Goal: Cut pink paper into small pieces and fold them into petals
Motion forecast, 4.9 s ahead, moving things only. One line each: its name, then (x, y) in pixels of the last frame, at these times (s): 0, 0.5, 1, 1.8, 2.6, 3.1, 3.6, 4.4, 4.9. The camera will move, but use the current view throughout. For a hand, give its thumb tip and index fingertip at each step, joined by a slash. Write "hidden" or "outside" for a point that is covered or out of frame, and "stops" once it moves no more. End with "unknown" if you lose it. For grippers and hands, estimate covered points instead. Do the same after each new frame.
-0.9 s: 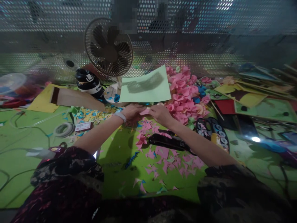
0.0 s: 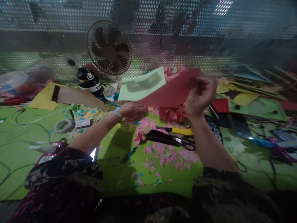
pink paper sheet: (171, 93) (205, 102) (190, 86) (135, 65) (77, 55) (80, 58) (137, 85) (148, 166) (148, 147)
black stapler: (164, 139) (164, 139) (164, 139) (164, 139) (161, 113) (166, 116) stops
yellow utility knife: (179, 131) (179, 131) (179, 131) (179, 131) (185, 125) (183, 123) stops
left hand: (143, 111)/(144, 106) (156, 125)/(159, 94) (184, 148)/(189, 113) (121, 85)/(106, 80) (62, 75)/(46, 77) (65, 76)/(51, 76) (113, 126)/(110, 117) (128, 179)/(139, 172) (137, 165)/(141, 149)
right hand: (194, 82)/(190, 77) (235, 61)/(215, 70) (205, 33)/(182, 42) unknown

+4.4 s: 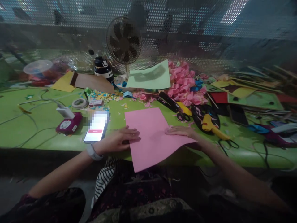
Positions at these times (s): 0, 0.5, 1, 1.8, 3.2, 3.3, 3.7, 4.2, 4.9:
pink paper sheet: (151, 136) (151, 122) (149, 122) (145, 120) stops
left hand: (133, 144)/(142, 140) (141, 133)/(145, 119) (152, 136)/(157, 128) (150, 135)/(152, 125) (150, 138)/(153, 126) (150, 138)/(153, 126) (150, 138)/(152, 127) (150, 138)/(151, 127) (158, 147)/(152, 127)
right hand: (174, 139)/(165, 137) (161, 126)/(161, 119) (164, 122)/(165, 110) (154, 131)/(149, 120) (154, 135)/(151, 122) (154, 136)/(150, 122) (154, 134)/(150, 124) stops

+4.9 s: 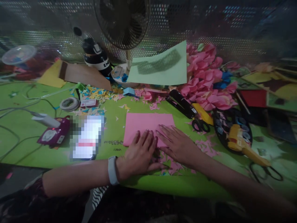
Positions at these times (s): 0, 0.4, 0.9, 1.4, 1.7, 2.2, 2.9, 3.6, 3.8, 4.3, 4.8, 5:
pink paper sheet: (149, 128) (149, 127) (151, 129) (149, 128) (147, 119) (150, 117) (150, 117) (150, 114) (150, 114) (150, 116) (148, 115) (144, 112)
left hand: (164, 169)/(157, 137) (164, 175)/(155, 138) (144, 179)/(149, 141) (137, 175)/(143, 139) (136, 156)/(138, 126) (139, 152)/(139, 122) (139, 154)/(139, 122) (156, 126)/(144, 126) (163, 131)/(150, 133) (147, 132)/(136, 133) (122, 119)/(114, 124) (146, 123)/(146, 115)
right hand: (159, 147)/(156, 132) (155, 161)/(154, 137) (152, 177)/(149, 140) (169, 171)/(166, 137) (164, 155)/(164, 126) (160, 130)/(165, 128) (160, 136)/(173, 135) (158, 134)/(166, 132) (158, 134)/(166, 133) (158, 136)/(166, 133) (158, 133)/(166, 130) (152, 131)/(160, 129)

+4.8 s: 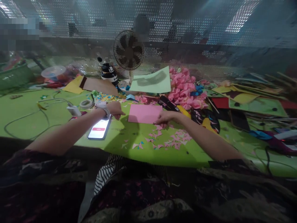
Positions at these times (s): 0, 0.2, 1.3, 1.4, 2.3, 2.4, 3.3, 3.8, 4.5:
long clear plastic strip: hidden hidden hidden hidden hidden hidden (240, 50) (160, 80) (137, 84)
left hand: (126, 115)/(120, 118) (144, 117)/(144, 113) (152, 128)/(150, 118) stops
right hand: (152, 125)/(159, 125) (148, 124)/(154, 123) (174, 109)/(175, 105) (175, 107)/(177, 103) unknown

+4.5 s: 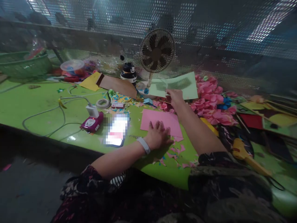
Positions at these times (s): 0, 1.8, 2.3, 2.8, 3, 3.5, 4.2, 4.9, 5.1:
light green paper sheet: (175, 86) (171, 87) (183, 87) (197, 86) stops
yellow utility knife: (209, 126) (209, 126) (209, 126) (209, 126) (209, 126) (209, 126) (205, 121) (224, 116) (243, 117)
right hand: (164, 91)/(168, 91) (190, 94)/(190, 93) unknown

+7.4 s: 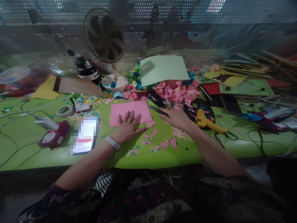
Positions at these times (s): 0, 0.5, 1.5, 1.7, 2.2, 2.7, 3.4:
yellow utility knife: (162, 111) (161, 116) (160, 121) (159, 120) (155, 122) (153, 123) (156, 120)
right hand: (161, 115)/(160, 108) (158, 121)/(155, 113) (160, 125)/(155, 119) (159, 124)/(154, 118) (156, 125)/(150, 120) (155, 126)/(150, 120) (154, 123)/(151, 118)

